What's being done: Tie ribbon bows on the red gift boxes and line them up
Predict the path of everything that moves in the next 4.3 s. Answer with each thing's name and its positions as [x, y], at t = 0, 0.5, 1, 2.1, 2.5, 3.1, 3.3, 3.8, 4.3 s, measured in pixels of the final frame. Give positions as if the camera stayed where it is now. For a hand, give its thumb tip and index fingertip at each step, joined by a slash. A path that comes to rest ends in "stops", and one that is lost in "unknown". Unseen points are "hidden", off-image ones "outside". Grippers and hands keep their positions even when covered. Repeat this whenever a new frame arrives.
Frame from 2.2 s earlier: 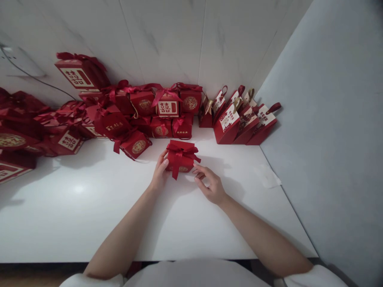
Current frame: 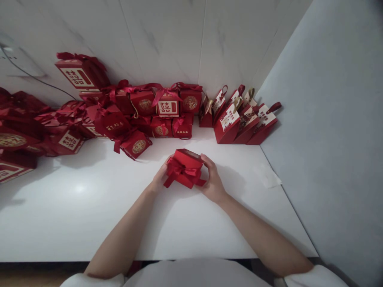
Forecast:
left hand: [167, 164]/[179, 155] [180, 172]/[181, 158] [178, 165]/[174, 151] [185, 169]/[171, 151] [188, 173]/[174, 151] [182, 167]/[178, 160] [182, 167]/[178, 160] [182, 167]/[180, 157] [172, 160]/[176, 155]
right hand: [193, 181]/[203, 158] [192, 183]/[200, 160] [195, 184]/[201, 165] [189, 195]/[177, 197] [185, 201]/[178, 199] [198, 183]/[193, 176] [196, 181]/[195, 166] [194, 183]/[197, 163] [195, 182]/[196, 163]

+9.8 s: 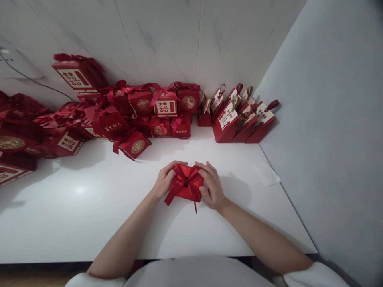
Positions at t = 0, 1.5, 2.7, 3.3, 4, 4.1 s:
red gift box with ribbon bow: [186, 183] [187, 177] [181, 175] [179, 176] [179, 179] [177, 180]
left hand: [177, 168]/[187, 165] [176, 166]/[180, 160] [174, 167]/[176, 154] [177, 168]/[176, 155] [176, 174]/[177, 156] [169, 171]/[171, 154]
right hand: [201, 187]/[196, 171] [202, 187]/[200, 165] [197, 179]/[192, 169] [197, 181]/[189, 174] [201, 178]/[201, 165] [203, 176]/[202, 163]

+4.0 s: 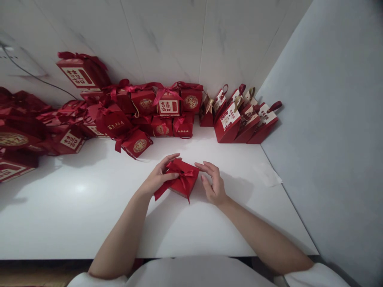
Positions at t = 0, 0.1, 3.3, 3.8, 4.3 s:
right hand: [203, 177]/[203, 164] [205, 176]/[204, 162] [201, 172]/[198, 175] [199, 173]/[197, 176] [198, 173]/[195, 176]

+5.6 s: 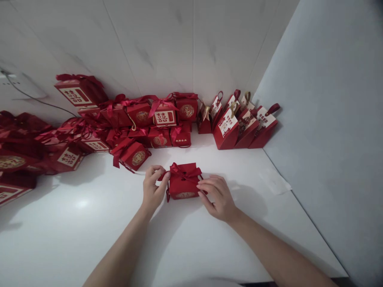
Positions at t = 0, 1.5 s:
left hand: [167, 173]/[167, 180] [171, 184]/[183, 180]
right hand: [203, 193]/[198, 188] [183, 225]/[175, 211]

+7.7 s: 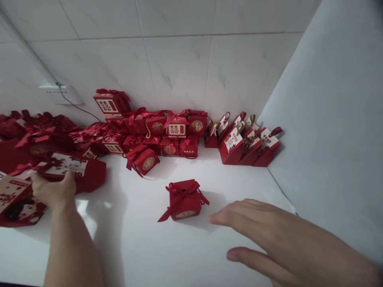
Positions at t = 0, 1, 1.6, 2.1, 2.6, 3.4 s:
red gift box with ribbon bow and cord handle: [185, 200] [185, 201] [193, 219] stops
red gift bags with white floral flaps: hidden [145, 200] [172, 179] [209, 162] [210, 152] [210, 153]
right hand: [229, 249]/[207, 228] [198, 216]/[187, 182] [193, 187]/[189, 163] [219, 172]/[218, 167] [219, 159]/[223, 153] [223, 155]/[225, 153]

